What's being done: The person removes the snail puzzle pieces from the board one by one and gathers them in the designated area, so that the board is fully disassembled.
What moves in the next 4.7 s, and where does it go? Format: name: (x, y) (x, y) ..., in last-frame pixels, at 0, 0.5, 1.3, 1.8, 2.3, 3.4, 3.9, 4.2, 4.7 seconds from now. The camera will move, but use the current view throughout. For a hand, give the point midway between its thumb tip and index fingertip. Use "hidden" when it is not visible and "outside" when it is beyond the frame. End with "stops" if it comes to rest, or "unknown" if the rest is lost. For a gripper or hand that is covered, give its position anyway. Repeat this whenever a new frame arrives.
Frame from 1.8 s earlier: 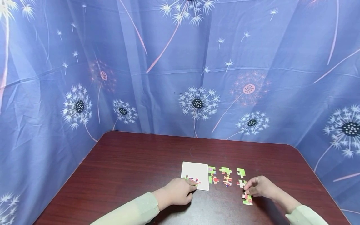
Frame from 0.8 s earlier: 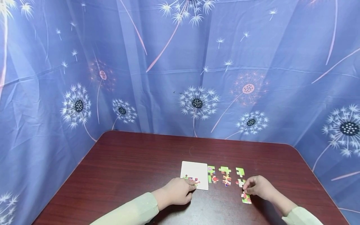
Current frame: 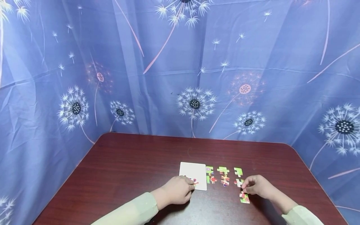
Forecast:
red, purple and green edge puzzle piece: (195, 181) (195, 181) (195, 181) (195, 181) (192, 182) (192, 182) (193, 180) (194, 180) (203, 183)
left hand: (194, 190) (194, 189) (188, 188) stops
right hand: (246, 190) (234, 182) (207, 179) (200, 179) (199, 180) (197, 182) (199, 179) (200, 178) (208, 181)

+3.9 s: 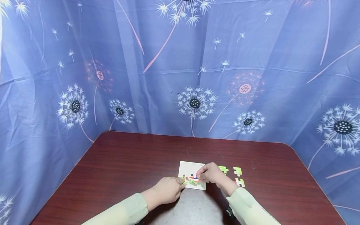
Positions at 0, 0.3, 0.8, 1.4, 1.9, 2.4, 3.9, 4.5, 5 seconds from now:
red, purple and green edge puzzle piece: (192, 179) (193, 179) (203, 182) (213, 187) (218, 191) (222, 193) (226, 194) stops
right hand: (199, 178) (200, 177) (208, 180) (218, 185) (223, 189) (228, 191) (231, 191) stops

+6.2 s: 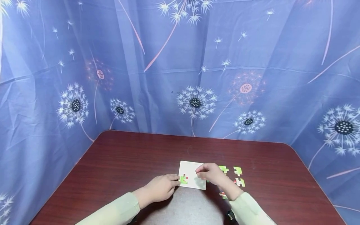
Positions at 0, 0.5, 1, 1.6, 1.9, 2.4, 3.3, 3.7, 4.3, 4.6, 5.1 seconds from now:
mostly green corner puzzle piece: (183, 180) (183, 180) (183, 180) (184, 180) (184, 180) (185, 179) (204, 183) (208, 187) (211, 190) stops
right hand: (198, 175) (192, 177) (189, 177) (189, 176) (189, 176) (190, 176) (208, 178) (212, 182) (215, 187) stops

